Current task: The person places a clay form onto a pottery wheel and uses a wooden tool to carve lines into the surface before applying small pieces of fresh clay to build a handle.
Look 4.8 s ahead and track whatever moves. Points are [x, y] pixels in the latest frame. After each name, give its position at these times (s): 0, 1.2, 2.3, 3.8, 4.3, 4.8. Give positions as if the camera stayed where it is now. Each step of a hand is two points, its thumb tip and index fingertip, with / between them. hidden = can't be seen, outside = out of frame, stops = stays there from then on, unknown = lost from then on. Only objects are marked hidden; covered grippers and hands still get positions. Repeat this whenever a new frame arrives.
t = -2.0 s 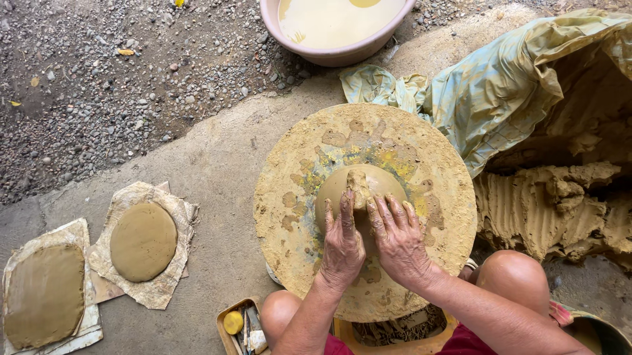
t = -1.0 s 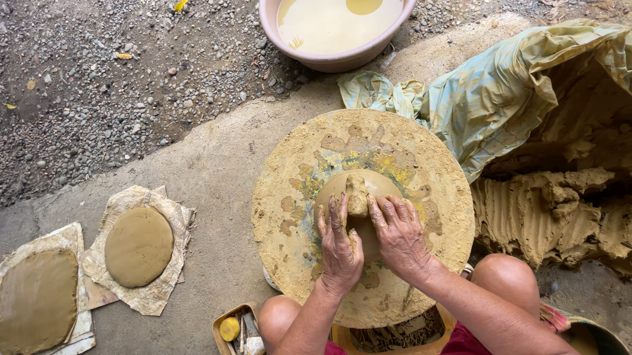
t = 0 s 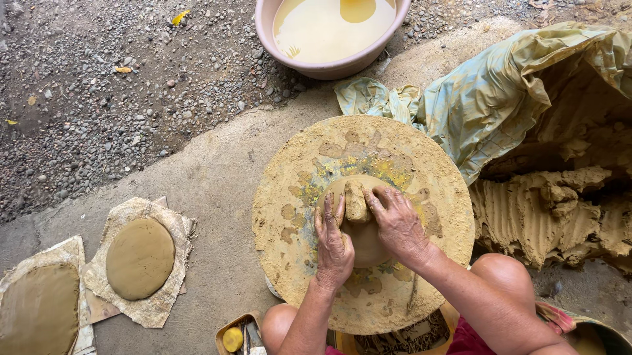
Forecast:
domed clay form with handle: [360, 220] [360, 220] [363, 221] [367, 210] [363, 209] [362, 202]
left hand: [340, 233]/[328, 196] [323, 230]/[313, 191] [316, 238]/[285, 206] [322, 250]/[295, 221] [315, 243]/[288, 215] [312, 236]/[287, 209]
right hand: [383, 216]/[370, 191] [372, 196]/[365, 177] [396, 232]/[387, 221] [385, 251]/[392, 252] [384, 235]/[386, 204] [380, 224]/[377, 191]

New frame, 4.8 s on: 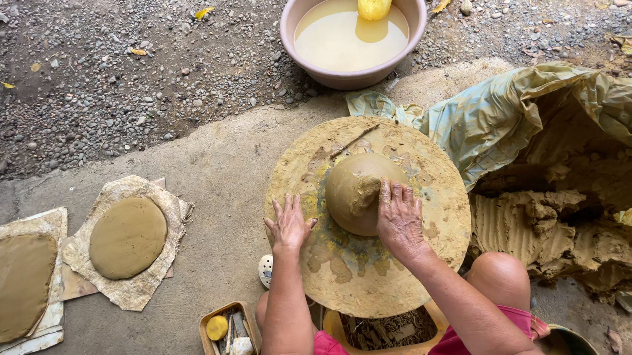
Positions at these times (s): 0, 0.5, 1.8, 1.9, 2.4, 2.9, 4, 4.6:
left hand: [315, 222]/[294, 194] [319, 230]/[292, 207] [368, 189]/[367, 175] [367, 189]/[366, 174] [367, 189]/[367, 173] [367, 189]/[365, 173] [368, 191]/[364, 172] [365, 198]/[351, 165]

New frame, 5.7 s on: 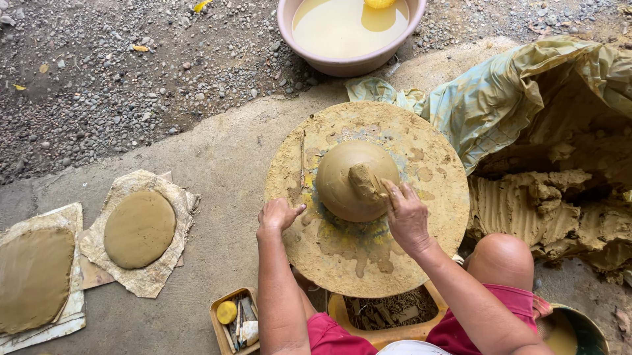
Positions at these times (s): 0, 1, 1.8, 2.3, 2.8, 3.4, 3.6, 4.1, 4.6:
round clay-covered pottery wheel: [366, 199] [372, 188] [374, 179] [365, 196] stops
domed clay form with handle: [357, 180] [363, 174] [365, 167] [354, 186] stops
left hand: [308, 208]/[287, 215] [393, 298]/[373, 265] [422, 291]/[407, 255] [321, 198]/[306, 182] [315, 193]/[289, 180] [313, 196]/[296, 189] [315, 200]/[296, 193] [321, 204]/[301, 196] [320, 205]/[299, 195]
right hand: [383, 194]/[385, 177] [405, 204]/[404, 201] [578, 176]/[580, 175] [407, 181]/[402, 165] [377, 190]/[359, 166] [364, 168]/[369, 157] [370, 165]/[373, 156] [354, 166]/[376, 162] [365, 164]/[377, 157]

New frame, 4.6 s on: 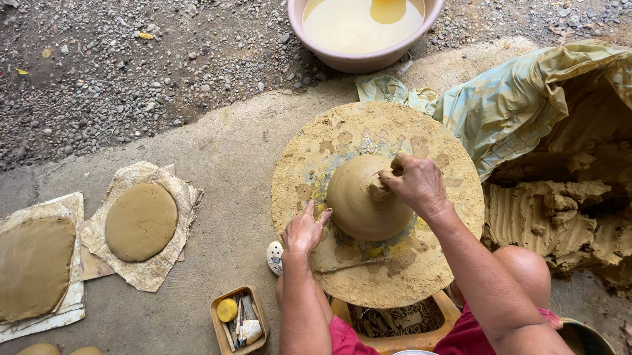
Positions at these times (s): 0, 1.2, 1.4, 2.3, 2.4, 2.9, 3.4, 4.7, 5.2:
left hand: [331, 212]/[309, 200] [332, 215]/[309, 199] [327, 210]/[307, 200] [320, 213]/[301, 201] [319, 213]/[300, 200] [326, 220]/[303, 199] [318, 222]/[294, 202] [316, 211]/[290, 190] [314, 213]/[289, 193]
right hand: [383, 174]/[395, 167] [365, 172]/[395, 172] [368, 175]/[393, 168] [380, 191]/[405, 164] [387, 187]/[404, 165] [377, 188]/[402, 166] [399, 176]/[404, 166] [406, 197]/[394, 182] [412, 187]/[412, 183]

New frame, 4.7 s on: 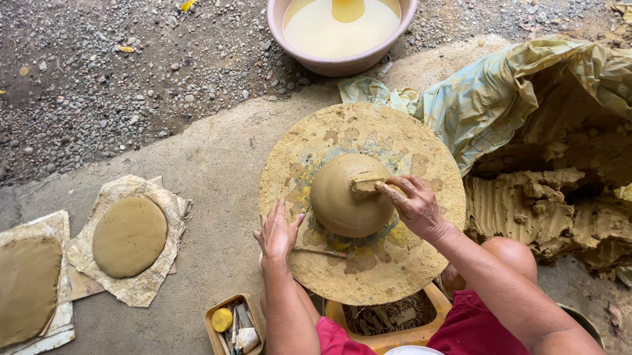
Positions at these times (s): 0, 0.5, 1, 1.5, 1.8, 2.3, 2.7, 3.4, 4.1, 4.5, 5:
left hand: [305, 215]/[279, 196] [304, 218]/[278, 199] [310, 220]/[287, 201] [311, 217]/[287, 200] [309, 212]/[285, 193] [305, 215]/[281, 195] [303, 215]/[277, 196] [305, 217]/[279, 196] [305, 220]/[282, 201] [308, 224]/[285, 207] [313, 230]/[292, 218]
right hand: [391, 196]/[377, 183] [397, 186]/[397, 182] [384, 204]/[364, 175] [399, 202]/[385, 174] [454, 197]/[455, 192] [573, 197]/[585, 206] [493, 180]/[495, 172] [388, 203]/[372, 176] [390, 205]/[383, 184] [395, 206]/[390, 189] [455, 196]/[455, 191]

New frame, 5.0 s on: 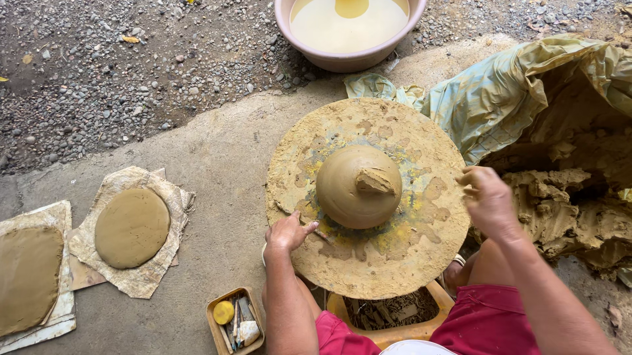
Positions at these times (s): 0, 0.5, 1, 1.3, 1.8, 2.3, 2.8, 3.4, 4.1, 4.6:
left hand: [318, 225]/[296, 212] [311, 207]/[285, 187] [311, 210]/[284, 188] [316, 221]/[295, 217] [308, 208]/[283, 190] [315, 224]/[290, 192] [314, 201]/[289, 183] [339, 192]/[330, 155] [337, 139]/[350, 114] [335, 134]/[346, 110]
right hand: [461, 194]/[461, 188] [433, 199]/[430, 181] [394, 200]/[399, 177] [390, 196]/[399, 172] [400, 168]/[398, 162] [391, 170]/[386, 165] [401, 189]/[402, 166] [422, 172]/[416, 134] [384, 142]/[368, 140] [374, 130]/[367, 115]

